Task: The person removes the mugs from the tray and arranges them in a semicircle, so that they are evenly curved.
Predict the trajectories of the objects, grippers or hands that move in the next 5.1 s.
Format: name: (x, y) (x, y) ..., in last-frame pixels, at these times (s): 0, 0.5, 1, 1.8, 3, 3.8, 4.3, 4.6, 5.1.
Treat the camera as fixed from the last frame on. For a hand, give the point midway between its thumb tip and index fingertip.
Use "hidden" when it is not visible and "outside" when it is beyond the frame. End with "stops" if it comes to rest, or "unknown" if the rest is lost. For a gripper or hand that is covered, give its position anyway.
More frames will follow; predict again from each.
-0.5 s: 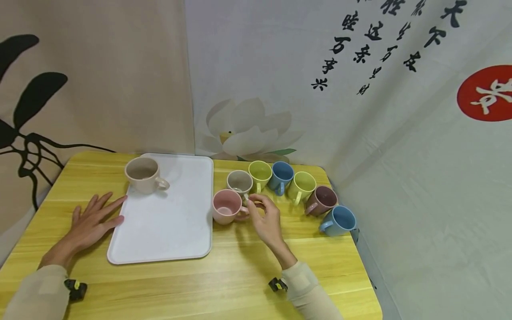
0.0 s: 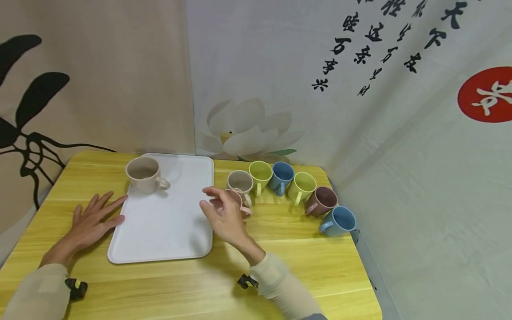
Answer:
large beige mug: (144, 175) (144, 175) (144, 175) (145, 175) (154, 184) (161, 207) (179, 222) (197, 233) (224, 236)
right hand: (198, 196) (168, 194) (159, 187) (153, 187) (159, 201) (179, 223) (200, 234) (218, 239) (242, 241)

